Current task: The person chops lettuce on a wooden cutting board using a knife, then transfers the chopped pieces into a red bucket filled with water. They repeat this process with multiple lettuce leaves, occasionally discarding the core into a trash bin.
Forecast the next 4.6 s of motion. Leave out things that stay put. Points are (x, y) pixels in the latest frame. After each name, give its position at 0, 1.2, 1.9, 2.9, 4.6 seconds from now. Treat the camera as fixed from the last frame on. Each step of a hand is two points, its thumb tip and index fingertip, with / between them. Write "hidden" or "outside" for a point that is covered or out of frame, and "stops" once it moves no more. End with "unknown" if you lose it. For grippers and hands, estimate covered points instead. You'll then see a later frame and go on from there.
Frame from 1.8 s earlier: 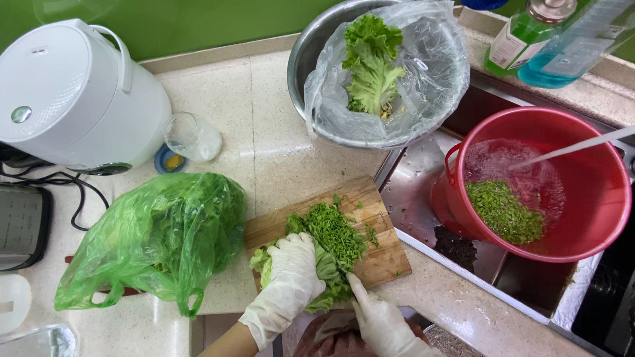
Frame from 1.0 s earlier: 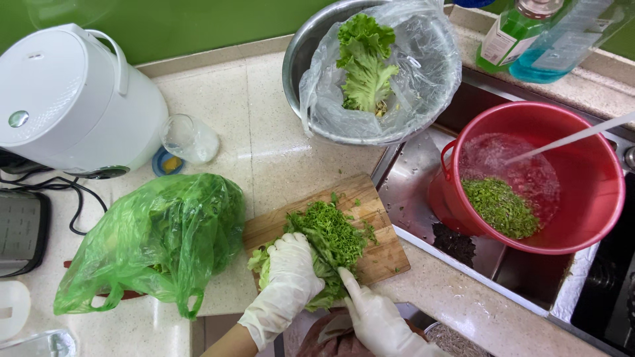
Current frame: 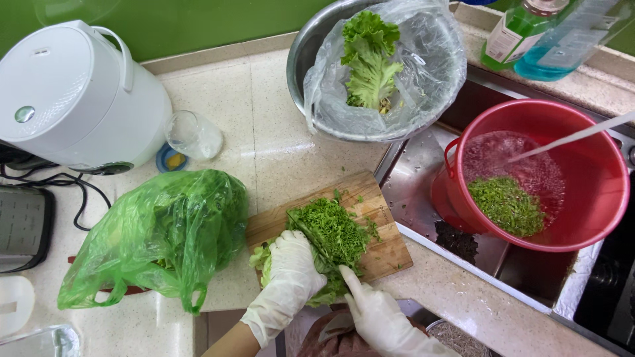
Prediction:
kitchen knife with dark blade: (332, 263) (343, 260) (377, 251) (448, 238) (539, 176)
bunch of lettuce leaves: (300, 270) (301, 268) (295, 275) (295, 275) (276, 276)
pile of shredded lettuce: (334, 228) (334, 228) (343, 235) (427, 183) (508, 197)
left hand: (322, 281)/(293, 240) (312, 281)/(282, 238) (335, 276)/(316, 186) (424, 164)/(413, 151) (276, 323)/(225, 244)
right hand: (352, 305)/(349, 271) (364, 295)/(359, 265) (391, 303)/(393, 271) (442, 283)/(457, 244) (572, 236)/(580, 227)

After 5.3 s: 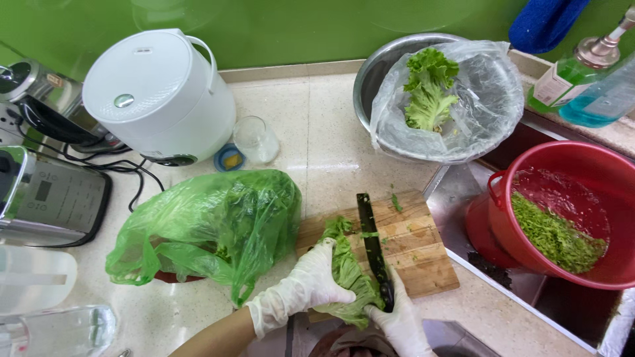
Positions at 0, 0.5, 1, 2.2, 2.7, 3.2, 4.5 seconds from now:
kitchen knife with dark blade: (375, 253) (382, 236) (404, 240) (391, 283) (385, 281) (385, 278) (379, 269)
bunch of lettuce leaves: (347, 276) (365, 268) (380, 272) (375, 254) (375, 254) (375, 254) (368, 254)
left hand: (353, 297)/(333, 243) (374, 286)/(356, 241) (380, 287)/(347, 224) (386, 280)/(357, 235) (388, 280)/(357, 235) (388, 282)/(355, 232) (387, 281)/(356, 240)
right hand: (365, 310)/(392, 264) (392, 289)/(407, 244) (408, 292)/(421, 249) (428, 338)/(415, 298) (423, 339)/(411, 298) (433, 326)/(414, 308) (406, 319)/(399, 279)

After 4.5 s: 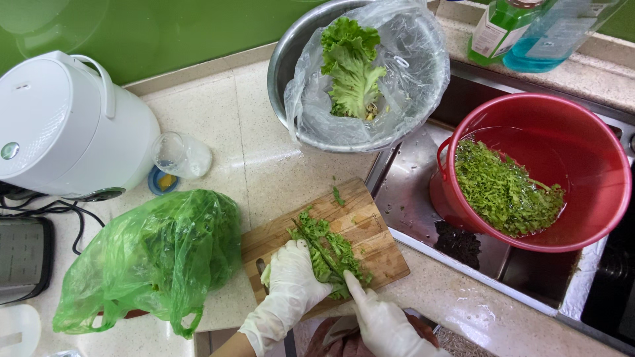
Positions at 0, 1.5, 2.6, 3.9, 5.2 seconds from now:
kitchen knife with dark blade: (335, 268) (346, 278) (337, 276) (340, 280) (344, 292)
left hand: (335, 288)/(300, 248) (332, 294)/(296, 246) (330, 298)/(296, 254) (328, 293)/(298, 252) (331, 295)/(290, 256)
right hand: (366, 316)/(357, 276) (369, 313)/(363, 277) (361, 319)/(357, 279) (356, 316)/(353, 284) (400, 337)/(390, 313)

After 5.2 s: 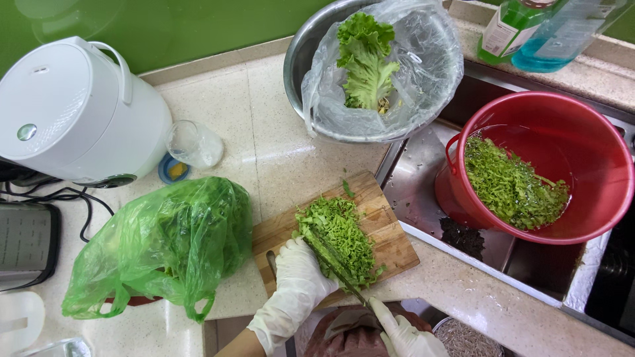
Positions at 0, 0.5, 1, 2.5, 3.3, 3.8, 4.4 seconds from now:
kitchen knife with dark blade: (349, 284) (350, 287) (348, 281) (344, 279) (338, 273) (347, 275) (344, 290)
left hand: (339, 283)/(300, 245) (339, 295)/(293, 236) (338, 288)/(299, 246) (337, 283)/(303, 245) (334, 287)/(298, 246) (334, 287)/(295, 244) (337, 297)/(294, 240)
right hand: (405, 327)/(395, 304) (412, 314)/(394, 298) (386, 325)/(382, 296) (376, 323)/(369, 286) (360, 309)/(356, 279) (378, 314)/(372, 283) (380, 339)/(369, 302)

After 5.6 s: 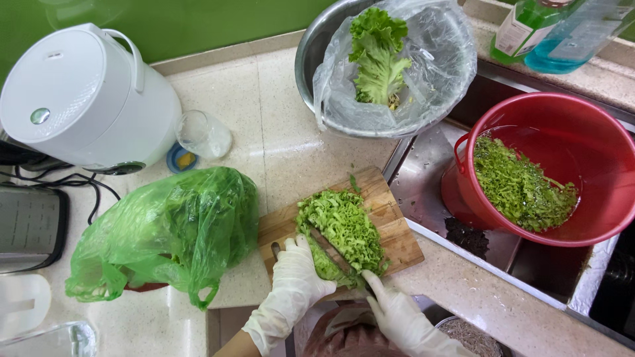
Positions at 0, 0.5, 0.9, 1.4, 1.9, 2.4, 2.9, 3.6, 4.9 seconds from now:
kitchen knife with dark blade: (349, 271) (340, 278) (333, 264) (339, 270) (352, 256) (377, 242) (366, 250) (463, 209) (374, 236)
bunch of lettuce leaves: (319, 262) (313, 264) (315, 262) (315, 262) (296, 256) (278, 258) stops
pile of shredded lettuce: (344, 228) (344, 228) (344, 228) (344, 228) (344, 228) (343, 229) (342, 227) (441, 158) (526, 176)
left hand: (335, 288)/(297, 242) (336, 283)/(304, 243) (333, 288)/(298, 246) (333, 285)/(294, 244) (307, 286)/(273, 232) (355, 262)/(306, 189) (355, 209)/(332, 189) (475, 147)/(459, 107) (381, 247)/(320, 218)
right hand: (370, 303)/(366, 274) (367, 322)/(360, 285) (356, 305)/(352, 276) (362, 303)/(356, 273) (371, 291)/(365, 263) (394, 295)/(393, 266) (370, 278)/(372, 250) (474, 256)/(477, 211) (412, 257)/(392, 229)

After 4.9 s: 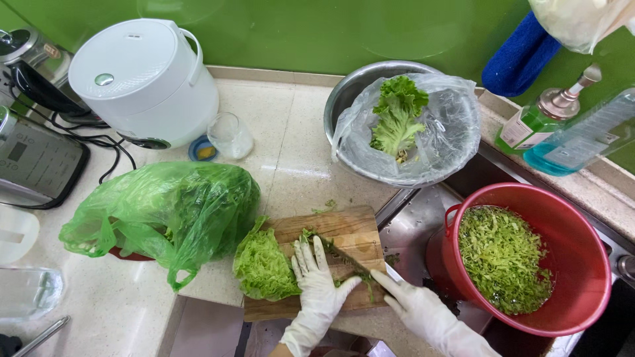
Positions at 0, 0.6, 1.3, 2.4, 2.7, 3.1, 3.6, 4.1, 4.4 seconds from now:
kitchen knife with dark blade: (357, 266) (360, 286) (500, 266) (366, 279) (357, 278) (347, 280) (350, 284) (331, 279) (337, 287)
bunch of lettuce leaves: (265, 265) (265, 265) (265, 265) (322, 269) (330, 273) (330, 277) (319, 261) stops
left hand: (360, 279)/(313, 236) (353, 250)/(343, 226) (417, 242)/(423, 204) (330, 300)/(299, 245) (338, 302)/(315, 242) (332, 305)/(313, 239) (328, 286)/(301, 230) (332, 282)/(306, 237) (331, 283)/(305, 234)
right hand: (386, 295)/(375, 263) (372, 328)/(370, 299) (488, 316)/(511, 289) (376, 332)/(384, 299) (374, 325)/(372, 288) (362, 318)/(362, 284) (368, 332)/(367, 294) (353, 334)/(353, 298) (359, 344)/(357, 307)

